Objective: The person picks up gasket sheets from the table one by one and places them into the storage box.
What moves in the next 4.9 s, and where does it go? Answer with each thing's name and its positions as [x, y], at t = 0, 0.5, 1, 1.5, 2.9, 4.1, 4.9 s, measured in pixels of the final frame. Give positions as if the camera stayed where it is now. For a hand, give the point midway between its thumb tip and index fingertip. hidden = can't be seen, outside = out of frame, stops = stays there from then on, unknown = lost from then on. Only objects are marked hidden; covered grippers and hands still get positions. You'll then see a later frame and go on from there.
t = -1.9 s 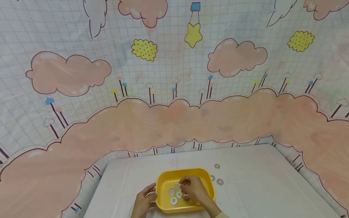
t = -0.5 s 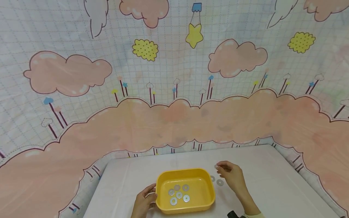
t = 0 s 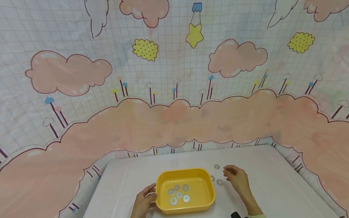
silver metal washer: [220, 182] [220, 182] [220, 182] [220, 182] [222, 181] [216, 172] [201, 177]
right hand: [220, 169] [221, 174] [221, 177] [218, 179] [219, 179] [214, 169] [199, 174]

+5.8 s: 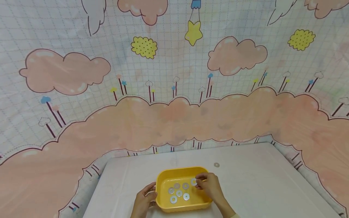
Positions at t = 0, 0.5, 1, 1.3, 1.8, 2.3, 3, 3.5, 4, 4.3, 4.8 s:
silver metal washer: [194, 182] [192, 184] [193, 187] [195, 191] stops
right hand: [193, 180] [190, 182] [189, 184] [190, 182] [195, 174] [203, 167] [215, 162] [216, 161] [215, 161] stops

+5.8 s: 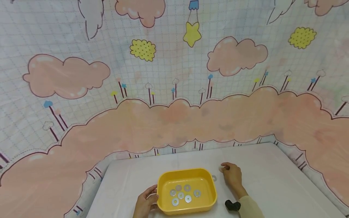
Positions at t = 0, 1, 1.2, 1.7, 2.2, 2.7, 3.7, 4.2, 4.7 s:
silver metal washer: [222, 168] [221, 165] [216, 164] [200, 167] [186, 174] [177, 182] [174, 187] stops
right hand: [218, 167] [219, 164] [214, 162] [198, 165] [184, 171] [175, 180] [176, 183] [186, 174] [201, 165]

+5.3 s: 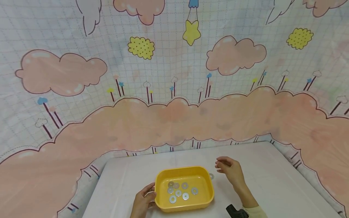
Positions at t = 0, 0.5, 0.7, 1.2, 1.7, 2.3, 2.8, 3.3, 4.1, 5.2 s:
silver metal washer: [211, 176] [211, 176] [211, 176] [211, 176] [211, 176] [212, 177] [213, 178] [217, 177] [221, 167] [202, 171]
right hand: [213, 161] [215, 167] [214, 169] [212, 172] [209, 174] [207, 176] [209, 177] [215, 173] [219, 164] [200, 168]

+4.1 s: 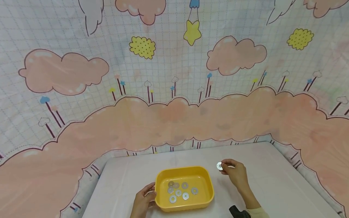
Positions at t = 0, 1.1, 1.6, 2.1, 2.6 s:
silver metal washer: [220, 166] [202, 170] [194, 174] [190, 179] [188, 185]
right hand: [218, 164] [199, 167] [191, 170] [187, 176] [185, 182]

